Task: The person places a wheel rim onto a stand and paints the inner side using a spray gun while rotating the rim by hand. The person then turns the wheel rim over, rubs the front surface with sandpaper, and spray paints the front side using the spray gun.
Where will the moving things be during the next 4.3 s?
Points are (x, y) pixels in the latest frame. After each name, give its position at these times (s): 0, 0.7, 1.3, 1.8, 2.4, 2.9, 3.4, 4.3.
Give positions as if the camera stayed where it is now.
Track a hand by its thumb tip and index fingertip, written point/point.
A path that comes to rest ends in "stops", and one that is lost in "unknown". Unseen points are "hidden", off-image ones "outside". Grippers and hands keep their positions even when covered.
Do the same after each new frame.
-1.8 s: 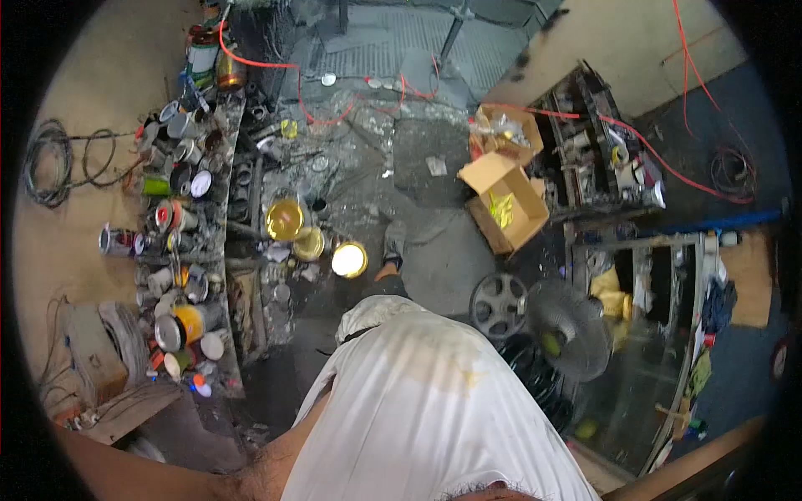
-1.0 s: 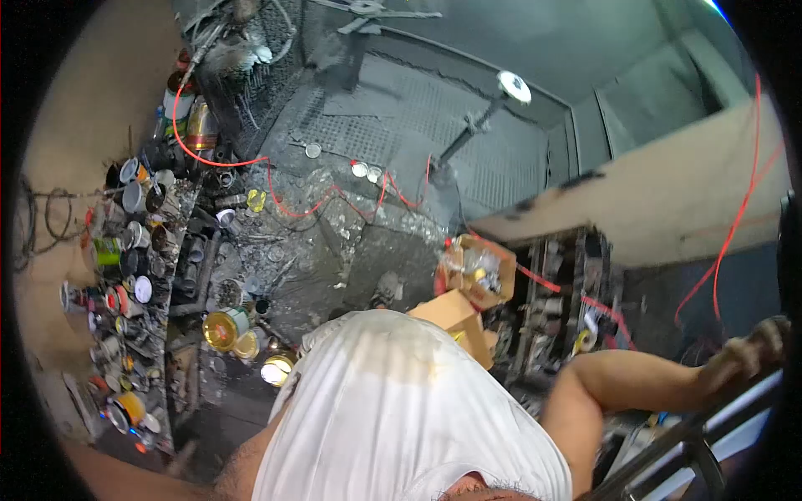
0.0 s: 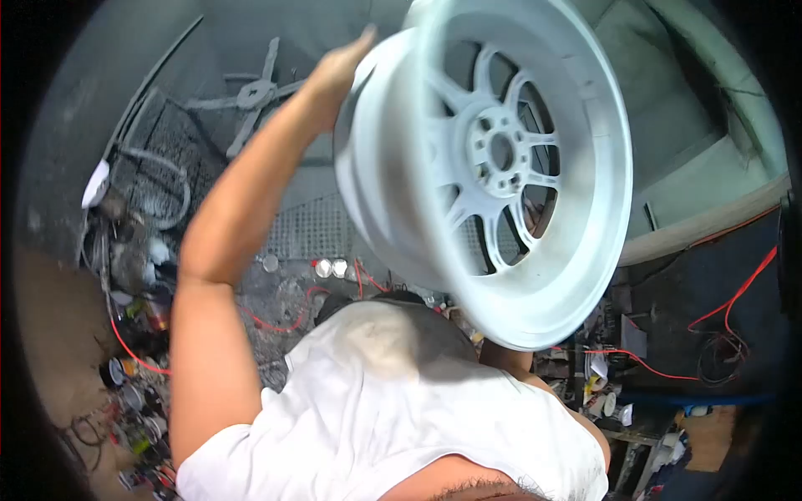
alloy wheel rim: (486, 169) (463, 178) (458, 178) (456, 175) (474, 168) stops
spray gun with paper-lined cup: (100, 225) (100, 225) (100, 225) (100, 225) (100, 225) (106, 237) (114, 223) (532, 375)
left hand: (384, 37)/(395, 56) (360, 165)/(357, 173) (352, 170)/(345, 178) (354, 187)/(344, 191) (243, 301)/(241, 305) (112, 280)/(102, 288) (116, 286)/(108, 290) (477, 429)/(487, 415)
right hand: (549, 227)/(529, 205) (536, 242)/(522, 237) (533, 248)/(520, 250) (534, 237)/(523, 242) (437, 286)/(437, 292) (363, 311)/(371, 314) (248, 322)/(261, 303) (498, 404)/(508, 385)

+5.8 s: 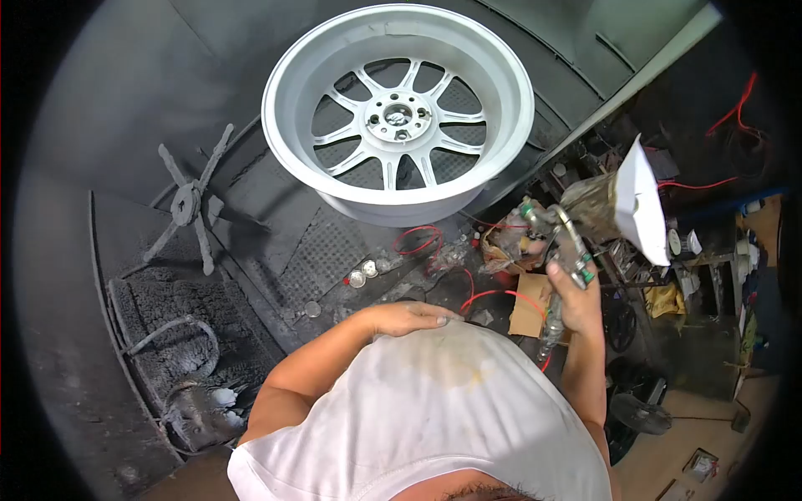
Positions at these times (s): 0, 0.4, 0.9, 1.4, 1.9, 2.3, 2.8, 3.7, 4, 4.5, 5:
spray gun with paper-lined cup: (576, 232) (596, 291) (651, 273) (629, 300) (632, 290) (618, 280) (631, 265) (609, 266) (588, 279) (629, 251) (606, 281)
left hand: (444, 332)/(452, 329) (460, 315)/(454, 311) (468, 306)/(468, 297) (452, 242)/(444, 198) (442, 237)/(431, 197) (412, 231)/(403, 196) (379, 216)/(368, 185) (438, 240)/(419, 191) (435, 227)/(415, 183) (346, 197)/(340, 170) (406, 220)/(392, 178)
right hand: (550, 265)/(548, 244) (565, 317)/(558, 282) (625, 287)/(622, 261) (597, 324)/(588, 294) (603, 310)/(596, 282) (590, 301)/(586, 276) (605, 282)/(608, 257) (581, 290)/(577, 265) (562, 303)/(556, 276) (604, 265)/(605, 243) (574, 309)/(568, 279)

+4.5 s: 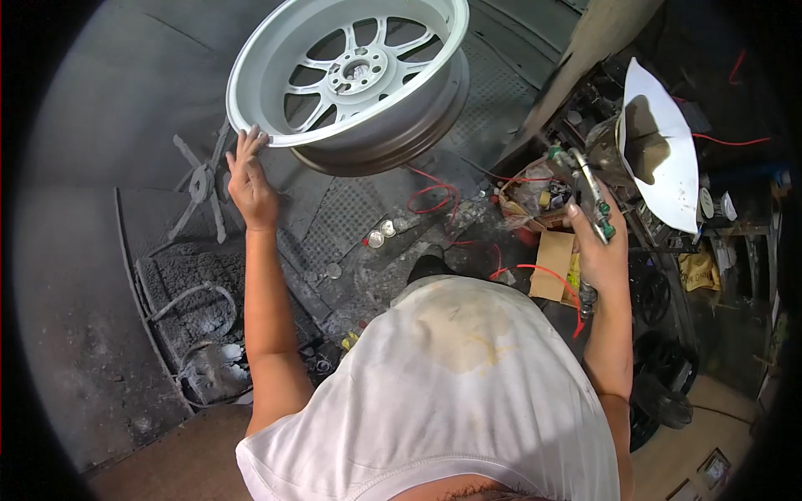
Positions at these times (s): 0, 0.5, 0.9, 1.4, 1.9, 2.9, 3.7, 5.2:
spray gun with paper-lined cup: (594, 182) (543, 221) (577, 194) (575, 197) (535, 228) (569, 201) (558, 207) (564, 227)
left hand: (255, 156)/(265, 134) (303, 167)/(299, 131) (291, 161)/(292, 128) (311, 165)/(297, 128) (246, 151)/(252, 123) (288, 166)/(286, 131) (336, 172)/(315, 131) (525, 229)/(525, 220)
right hand: (572, 206)/(578, 178) (522, 262)/(521, 224) (549, 226)/(557, 197) (555, 225)/(560, 197) (515, 272)/(507, 232) (549, 232)/(555, 207) (539, 239)/(544, 217) (550, 257)/(553, 234)

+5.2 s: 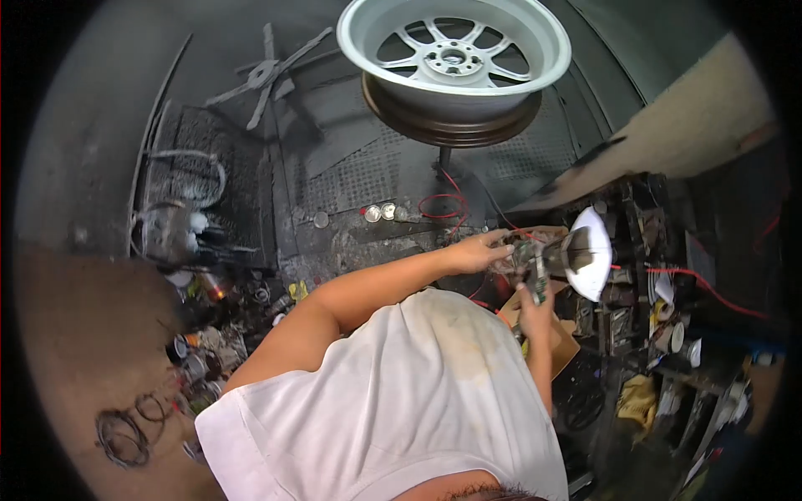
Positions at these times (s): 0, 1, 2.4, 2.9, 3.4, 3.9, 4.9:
alloy wheel rim: (452, 65) (452, 65) (445, 48) (439, 40) stops
spray gun with paper-lined cup: (544, 266) (515, 284) (559, 17) (525, 42) (536, 34) (511, 45) (515, 43)
left hand: (511, 246)/(515, 242) (500, 274)/(494, 275) (355, 50)/(369, 56) (351, 51)/(365, 55) (352, 69)/(364, 78) (383, 123)/(393, 130) (373, 95)/(383, 108)
right hand: (519, 285)/(532, 270) (501, 313)/(510, 289) (544, 30)/(552, 32) (506, 56)/(513, 64) (514, 50)/(521, 59) (488, 62)/(496, 56) (495, 64)/(500, 49)

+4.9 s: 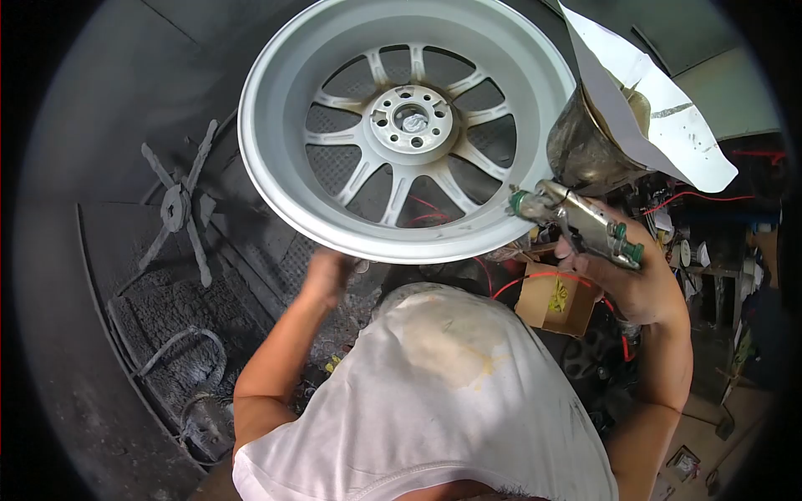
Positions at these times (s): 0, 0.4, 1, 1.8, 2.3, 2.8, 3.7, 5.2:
alloy wheel rim: (409, 125) (414, 119) (424, 112) (404, 123) (393, 132) (387, 130) (404, 123) (391, 123)
spray gun with paper-lined cup: (589, 203) (608, 139) (606, 159) (591, 181) (508, 195) (494, 129) (472, 114) (443, 107)
left hand: (347, 233)/(361, 231) (387, 247)/(395, 237) (336, 217)/(347, 213) (369, 236)/(380, 229) (357, 251)/(357, 232) (333, 233)/(333, 214) (406, 283)/(406, 261) (388, 265)/(384, 240)
right hand: (578, 265)/(564, 207) (596, 182)/(589, 149) (595, 201)/(585, 171) (587, 230)/(580, 179) (508, 266)/(490, 202) (489, 200)/(493, 146) (471, 179)/(477, 124) (440, 165)/(450, 126)

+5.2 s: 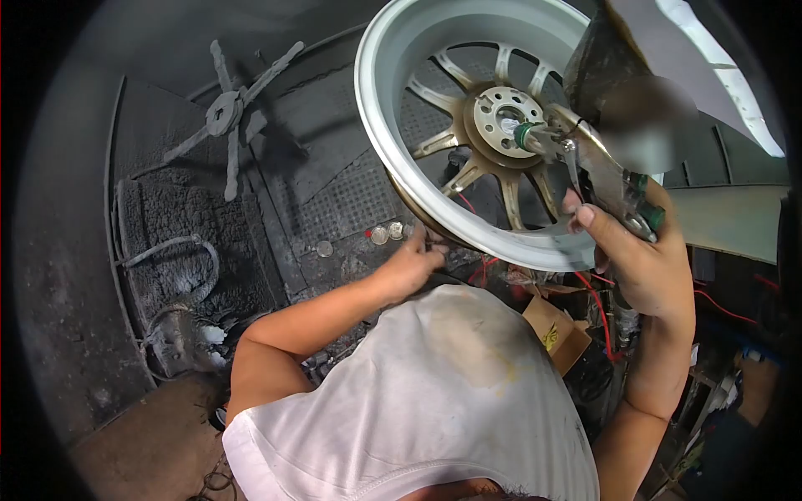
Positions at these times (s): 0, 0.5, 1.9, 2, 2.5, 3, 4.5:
spray gun with paper-lined cup: (604, 157) (600, 170) (690, 189) (683, 190) (692, 188) (708, 175) (697, 185)
left hand: (441, 254)/(442, 229) (409, 215)/(412, 202) (440, 236)/(442, 221) (447, 235)/(450, 225) (442, 229)/(446, 221) (404, 187)/(409, 186) (388, 208)/(417, 209)
right hand: (589, 203)/(593, 171) (582, 223)/(592, 171) (680, 210)/(676, 185) (669, 212)/(667, 191) (676, 212)/(670, 190) (692, 191)/(686, 176) (681, 216)/(681, 189)

